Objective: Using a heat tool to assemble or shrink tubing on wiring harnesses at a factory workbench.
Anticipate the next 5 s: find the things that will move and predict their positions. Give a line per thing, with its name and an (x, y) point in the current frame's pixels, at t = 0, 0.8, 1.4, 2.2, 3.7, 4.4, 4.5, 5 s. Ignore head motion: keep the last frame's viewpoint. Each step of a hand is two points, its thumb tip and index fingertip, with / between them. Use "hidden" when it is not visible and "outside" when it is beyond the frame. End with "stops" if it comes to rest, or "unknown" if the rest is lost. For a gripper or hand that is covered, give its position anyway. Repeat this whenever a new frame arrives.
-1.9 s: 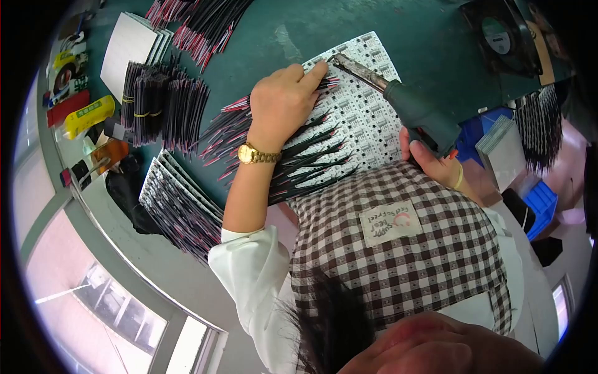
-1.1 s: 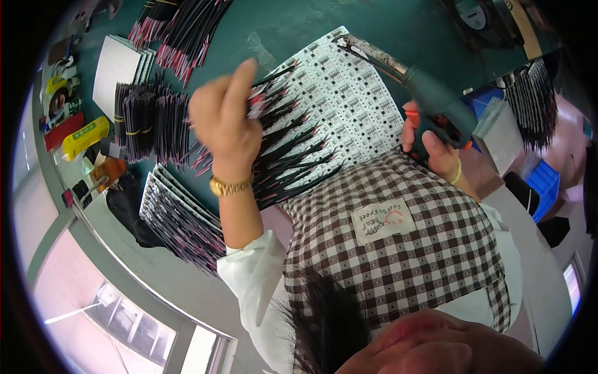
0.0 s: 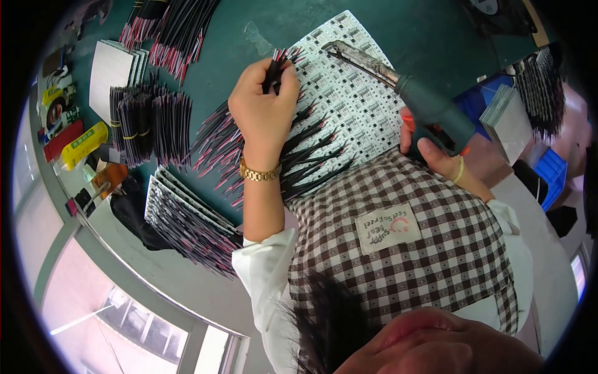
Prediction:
dark green soldering gun: (422, 101) (419, 105) (409, 106) (418, 108) (413, 109) (431, 112) (428, 111) (429, 85)
bunch of black wires with red tips: (274, 70) (283, 69) (288, 71) (284, 65) (287, 66) (291, 68) (293, 71) (244, 125)
left hand: (287, 70)/(282, 65) (302, 68)/(291, 65) (300, 72)/(294, 68) (300, 71)/(292, 68) (302, 76)/(292, 69) (306, 75)/(299, 65) (303, 77)/(297, 65) (260, 103)/(248, 99)
right hand: (417, 143)/(400, 112) (412, 148)/(400, 122) (408, 146)/(397, 115) (412, 153)/(399, 118) (415, 153)/(403, 136) (425, 153)/(408, 119) (424, 148)/(405, 118) (434, 131)/(403, 100)

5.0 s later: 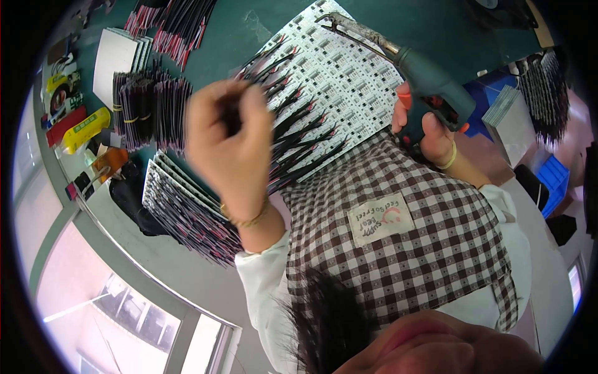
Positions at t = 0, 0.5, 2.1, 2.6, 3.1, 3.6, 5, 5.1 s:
dark green soldering gun: (422, 73) (421, 104) (418, 107) (414, 107) (408, 106) (423, 100) (429, 104) (427, 103)
bunch of black wires with red tips: (234, 108) (285, 71) (283, 70) (282, 61) (285, 62) (290, 62) (270, 99) (291, 90)
left hand: (250, 86)/(239, 82) (298, 70)/(281, 70) (293, 70)/(282, 68) (299, 70)/(286, 68) (298, 69)/(286, 67) (298, 68)/(288, 64) (283, 89)/(277, 82) (296, 89)/(291, 82)
right hand: (427, 118)/(397, 89) (413, 142)/(393, 110) (407, 146)/(398, 126) (411, 148)/(398, 129) (404, 146)/(397, 136) (420, 146)/(403, 107) (426, 146)/(408, 108) (426, 147)/(406, 108)

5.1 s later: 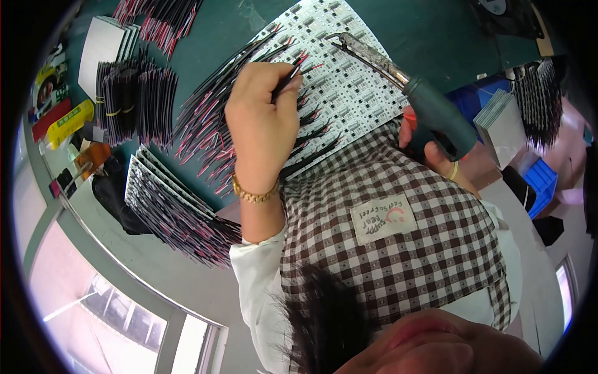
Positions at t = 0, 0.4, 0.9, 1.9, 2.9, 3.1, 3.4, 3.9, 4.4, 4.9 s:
dark green soldering gun: (428, 103) (425, 112) (416, 115) (422, 112) (424, 115) (422, 116) (418, 114) (442, 111) (428, 90) (420, 112)
bunch of black wires with red tips: (287, 80) (296, 83) (299, 74) (287, 64) (294, 69) (288, 64) (291, 65) (294, 62) (240, 90) (270, 87)
left hand: (292, 80)/(288, 72) (301, 80)/(298, 78) (305, 73)/(294, 75) (302, 64)/(288, 67) (305, 68)/(294, 66) (305, 66)/(293, 68) (308, 66)/(296, 69) (307, 64)/(295, 65) (250, 82)/(240, 70) (280, 84)/(277, 76)
right hand: (424, 148)/(405, 107) (423, 154)/(401, 124) (404, 151)/(401, 141) (413, 152)/(405, 132) (414, 155)/(407, 141) (414, 153)/(407, 140) (410, 153)/(404, 143) (434, 152)/(413, 109) (426, 138)/(403, 88) (420, 157)/(399, 107)

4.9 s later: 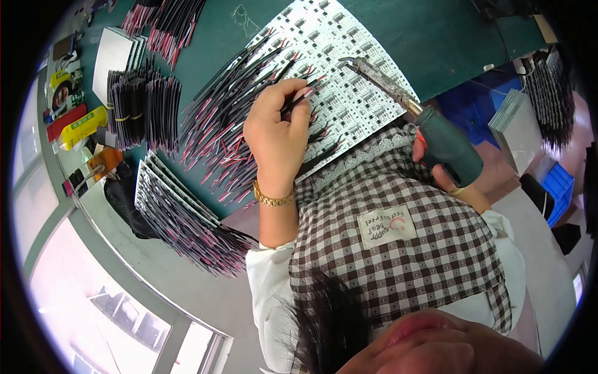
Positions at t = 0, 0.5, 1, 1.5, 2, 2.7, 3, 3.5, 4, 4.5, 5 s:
dark green soldering gun: (436, 129) (439, 130) (439, 134) (439, 135) (447, 135) (448, 135) (454, 135) (441, 139) (449, 137) (450, 138) (444, 143)
bunch of black wires with red tips: (293, 100) (300, 104) (313, 105) (315, 103) (313, 91) (315, 94) (315, 92) (315, 95) (313, 100) (320, 125) (333, 111)
left hand: (303, 97)/(300, 89) (317, 97)/(307, 96) (328, 90)/(317, 93) (327, 90)/(316, 90) (327, 89)/(317, 87) (329, 88)/(320, 90) (327, 89)/(319, 88) (327, 91)/(322, 91) (319, 92)/(316, 86) (334, 108)/(329, 107) (335, 99)/(332, 104)
right hand: (434, 174)/(417, 122) (432, 172)/(418, 124) (436, 179)/(420, 145) (436, 179)/(420, 143) (448, 180)/(426, 131) (443, 180)/(428, 138) (445, 181)/(426, 134) (436, 179)/(425, 141) (447, 172)/(432, 130) (443, 180)/(432, 132) (438, 183)/(426, 141)

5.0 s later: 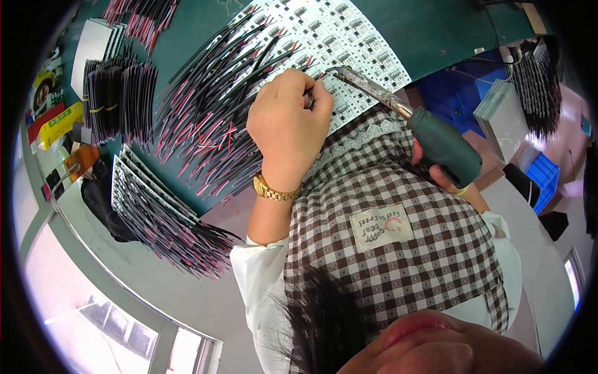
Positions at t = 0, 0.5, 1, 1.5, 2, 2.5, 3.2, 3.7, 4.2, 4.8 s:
dark green soldering gun: (432, 132) (438, 131) (428, 130) (438, 134) (430, 131) (438, 136) (418, 109) (399, 97) (395, 108) (420, 123)
bunch of black wires with red tips: (308, 96) (306, 96) (298, 90) (299, 91) (295, 90) (294, 91) hidden hidden hidden hidden
bunch of black wires with red tips: hidden hidden hidden hidden hidden hidden outside (83, 58) (63, 88) (289, 100)
left hand: (311, 84)/(307, 89) (312, 85)/(308, 90) (309, 86)/(305, 88) (308, 85)/(304, 89) (312, 85)/(304, 89) (310, 85)/(301, 88) outside (94, 42)/(92, 47) (78, 72)/(80, 68) (298, 104)/(289, 94)
right hand: (426, 175)/(412, 130) (422, 165)/(416, 144) (426, 174)/(412, 139) (433, 177)/(410, 140) (426, 175)/(408, 140) (434, 182)/(408, 141) (431, 162)/(394, 109) (409, 146)/(379, 107) (396, 149)/(383, 109) (425, 164)/(399, 131)

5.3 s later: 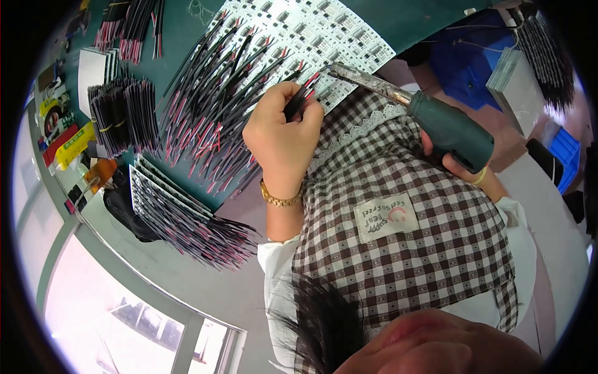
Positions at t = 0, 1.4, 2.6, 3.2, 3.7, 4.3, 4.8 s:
dark green soldering gun: (435, 117) (450, 112) (460, 108) (457, 111) (464, 105) (450, 110) (454, 111)
bunch of black wires with red tips: (297, 101) (299, 83) (301, 73) (306, 73) (304, 75) (313, 77) (317, 78)
left hand: (306, 100)/(296, 94) (313, 83)/(307, 80) (316, 78)/(308, 74) (318, 78)/(309, 73) (317, 79)/(309, 75) (322, 81)/(312, 72) (324, 82)/(314, 73)
right hand: (442, 165)/(423, 127) (458, 161)/(439, 112) (465, 159)/(445, 107) (463, 162)/(442, 119) (470, 156)/(447, 109) (454, 159)/(435, 116) (460, 161)/(436, 116)

